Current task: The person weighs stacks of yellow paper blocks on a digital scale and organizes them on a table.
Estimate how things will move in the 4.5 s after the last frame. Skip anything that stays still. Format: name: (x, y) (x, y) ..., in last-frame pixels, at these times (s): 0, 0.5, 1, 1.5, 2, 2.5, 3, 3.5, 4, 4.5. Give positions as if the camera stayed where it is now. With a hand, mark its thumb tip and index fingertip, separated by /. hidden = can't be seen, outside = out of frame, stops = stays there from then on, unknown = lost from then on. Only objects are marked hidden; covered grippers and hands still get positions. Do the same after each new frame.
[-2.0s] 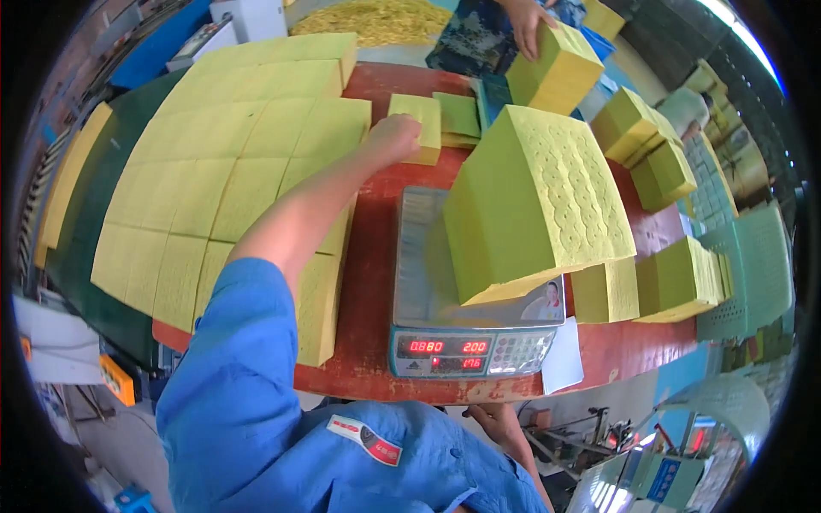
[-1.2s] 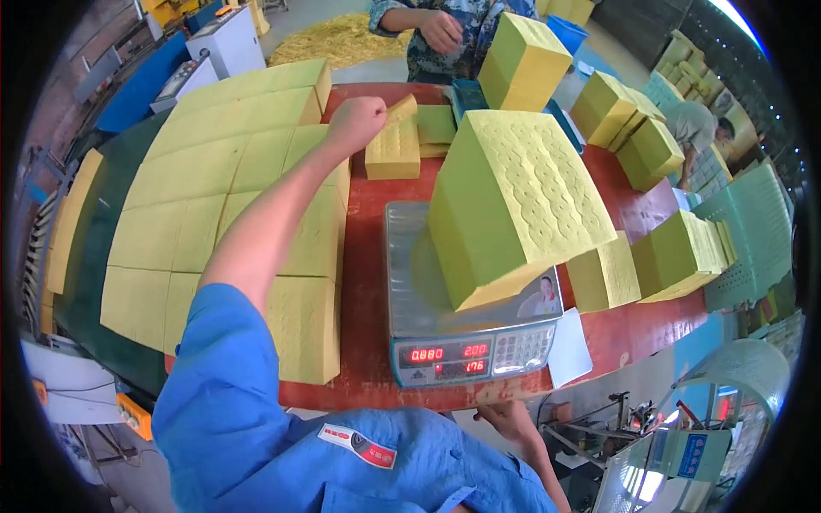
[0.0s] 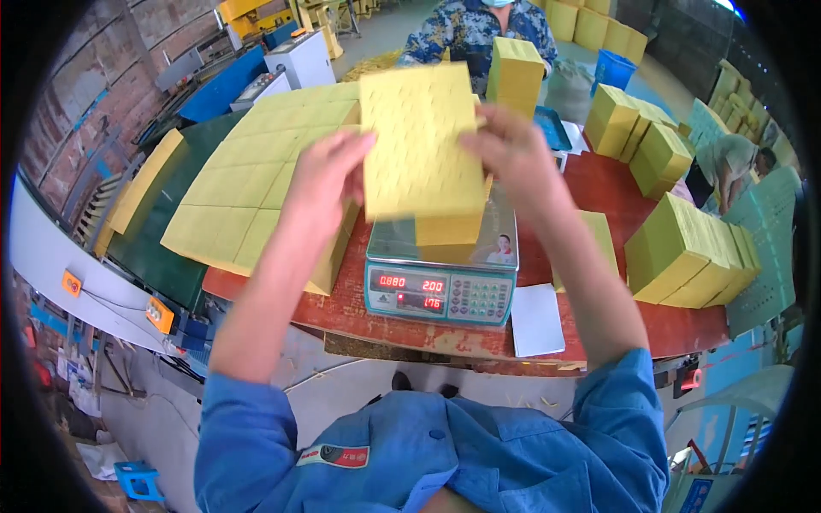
tall stack of yellow paper: (452, 227) (452, 227) (452, 227) (452, 227) (452, 227) (452, 227) (452, 227) (434, 179) (438, 179) (447, 183)
thin sheaf of yellow paper: (421, 141) (453, 115) (453, 121) (459, 121) hidden hidden hidden hidden hidden hidden
short block of yellow paper: (595, 244) (595, 244) (595, 244) (595, 244) (595, 244) (595, 244) (595, 244) (595, 244) (595, 244) (563, 233)
left hand: (369, 138)/(372, 150) (420, 109)/(412, 125) (421, 111)/(411, 127) (401, 131)/(392, 154) (347, 359)/(348, 374) (360, 353)/(360, 369) (343, 159)/(354, 165) (401, 122)/(411, 139) (393, 133)/(404, 153) (399, 131)/(415, 154)
right hand: (464, 139)/(461, 121) (480, 109)/(488, 97) (481, 114)/(489, 104) (513, 111)/(509, 108) (488, 355)/(481, 353) (482, 362)/(474, 361) (510, 187)/(494, 183) (463, 179)/(455, 183) (577, 285)/(600, 267) (580, 253)/(586, 256)

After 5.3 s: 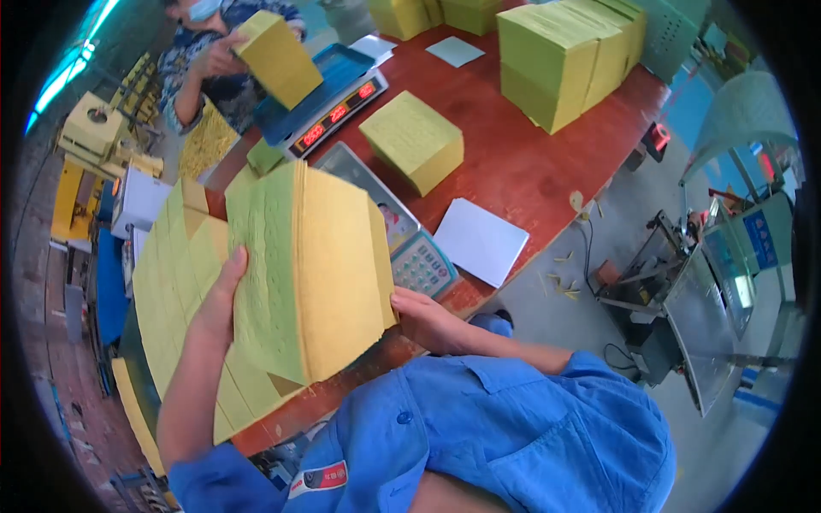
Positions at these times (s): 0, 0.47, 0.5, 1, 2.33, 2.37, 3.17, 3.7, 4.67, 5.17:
tall stack of yellow paper: (312, 272) (471, 121) (473, 116) (494, 88) (477, 112) (479, 111) (486, 113) (452, 86) (446, 52) (446, 52)
row of yellow paper stacks: (571, 54) (571, 54) (571, 54) (571, 54) (571, 54) (571, 54) (572, 49) (554, 33) (528, 16) (528, 16)
left hand: (240, 244)/(270, 241) (407, 99)/(423, 112) (415, 95)/(430, 108) (465, 64)/(477, 82) (510, 161)/(489, 154) (508, 161)/(486, 157) (526, 164)/(506, 160) (494, 140)/(470, 133) (505, 125)/(463, 126) (513, 233)/(507, 225)
right hand: (398, 297)/(372, 293) (541, 157)/(514, 159) (540, 150)/(514, 154) (542, 133)/(522, 139) (649, 69)/(647, 71) (646, 62)/(644, 67) (642, 43)/(632, 41) (633, 34)/(623, 37) (615, 52)/(614, 54) (528, 23)/(523, 29)

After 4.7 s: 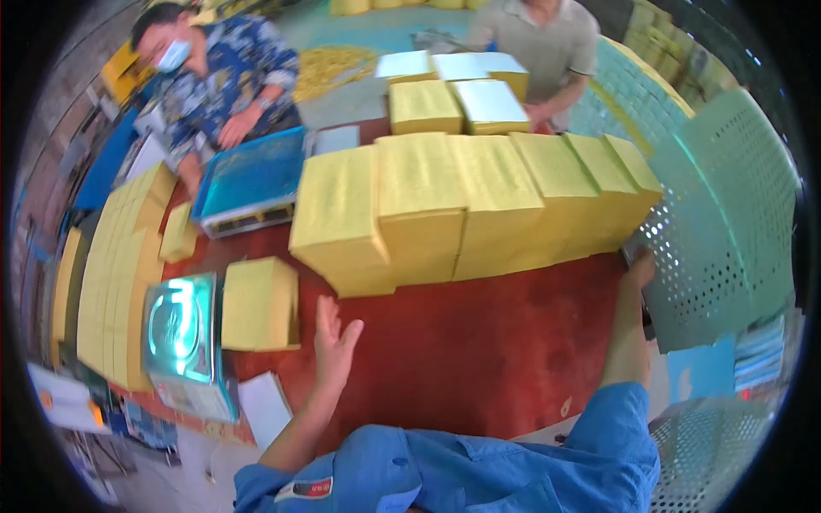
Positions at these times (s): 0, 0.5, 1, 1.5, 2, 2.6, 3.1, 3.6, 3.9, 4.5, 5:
yellow paper block: (132, 359) (132, 359) (132, 359) (132, 359) (148, 374) (156, 406) (135, 342) (155, 333) (152, 337) (158, 354) (158, 354)
yellow paper block: hidden (149, 307) (149, 307) (149, 307) (149, 307) (149, 307) (149, 307) (149, 307) (149, 307) (160, 372) (161, 397)
left hand: (358, 323)/(322, 296) (274, 419)/(277, 410) (192, 477)/(189, 471) (149, 343)/(139, 330) (160, 358)/(147, 338) (152, 400)/(145, 380) (143, 322)/(155, 309) (163, 365)/(182, 376) (139, 293)/(131, 280) (170, 373)/(152, 340) (178, 442)/(171, 431)
right hand: (645, 249)/(644, 247) (434, 243)/(422, 247) (239, 471)/(245, 475) (214, 430)/(216, 434) (207, 414)/(206, 408) (175, 420)/(176, 407) (137, 341)/(135, 325) (160, 330)/(155, 313) (157, 335)/(150, 318) (158, 410)/(150, 398) (155, 388)/(159, 375)

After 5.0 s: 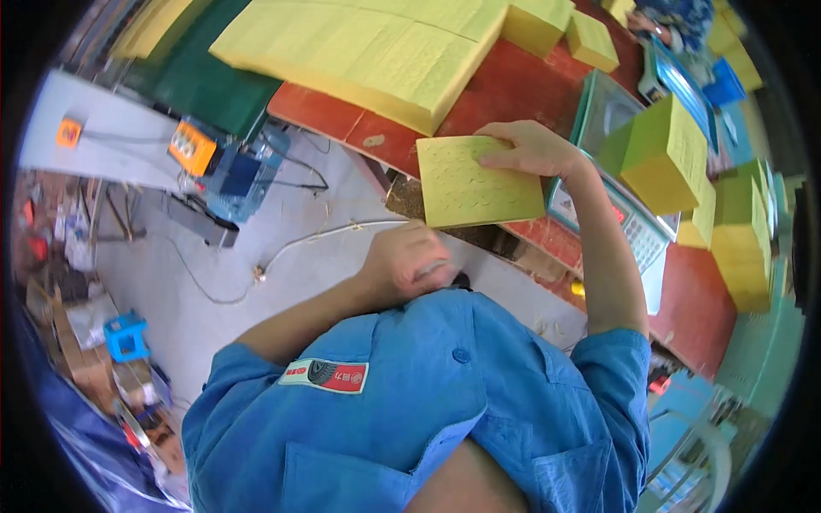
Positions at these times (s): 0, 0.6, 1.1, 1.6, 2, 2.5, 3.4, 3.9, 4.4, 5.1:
yellow paper block: (480, 181) (462, 200) (525, 199) (722, 144) (703, 139) (698, 135) (695, 145) stops
left hand: (447, 280)/(457, 254) (419, 215)/(420, 194) (471, 229)/(485, 191) (738, 111)/(708, 105) (712, 97)/(692, 97) (701, 92)/(684, 97) (594, 99)/(595, 105) (472, 165)/(470, 177) (468, 164)/(465, 174) (589, 165)/(587, 175)
right hand: (485, 160)/(479, 142) (481, 195)/(501, 179) (588, 212)/(560, 202) (724, 153)/(712, 145) (717, 153)/(701, 146) (715, 155)/(697, 151) (710, 239)/(698, 217) (624, 280)/(613, 285) (617, 279)/(607, 285) (621, 286)/(610, 289)

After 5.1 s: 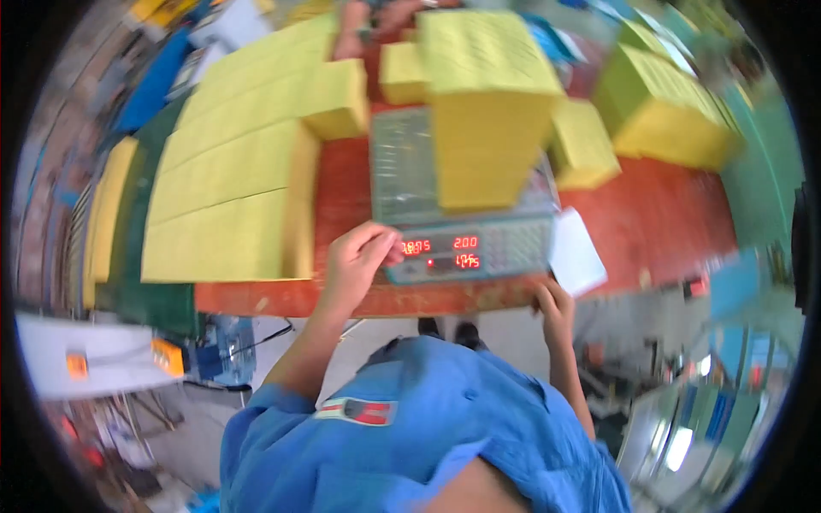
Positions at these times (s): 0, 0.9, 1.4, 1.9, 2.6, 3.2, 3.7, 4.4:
thin sheaf of yellow paper: (404, 60) (408, 58) (405, 51) (410, 226) (444, 254) (481, 38) (490, 42) (477, 49)
left hand: (389, 236)/(397, 243) (415, 86)/(411, 77) (408, 66)/(403, 66) (403, 274)/(403, 266) (368, 267)/(379, 240) (419, 27)/(419, 41) (431, 28)/(423, 46) (362, 195)/(356, 210)
right hand: (540, 286)/(531, 295) (549, 295)/(541, 306) (547, 298)/(540, 308) (499, 275)/(477, 271) (487, 268)/(458, 229) (529, 34)/(526, 12) (537, 46)/(536, 28) (613, 129)/(603, 116)

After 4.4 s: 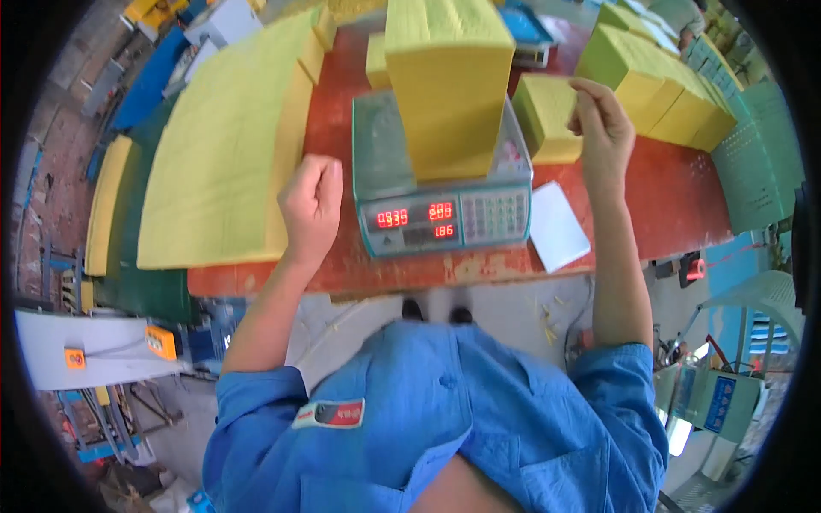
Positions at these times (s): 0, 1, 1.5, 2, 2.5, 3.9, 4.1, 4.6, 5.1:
yellow paper block: (453, 147) (453, 147) (453, 147) (453, 147) (456, 181) (684, 214) (700, 208) (722, 189) (730, 183)
yellow paper block: (449, 77) (449, 77) (449, 77) (449, 77) (432, 105) (695, 164) (710, 165) (737, 164) (740, 159)
left hand: (338, 162)/(333, 176) (335, 251)/(331, 266) (323, 236)/(324, 248) (348, 2)/(373, 23) (389, 55)/(414, 78) (689, 150)/(680, 159) (716, 161)/(703, 166) (741, 157)/(726, 156) (747, 154)/(728, 150)
right hand: (586, 96)/(576, 84) (622, 205)/(620, 201) (623, 211)/(620, 208) (511, 52)/(488, 49) (494, 90)/(463, 102) (688, 208)/(674, 202) (704, 210)/(694, 203) (683, 242)/(687, 233) (682, 242)/(686, 230)

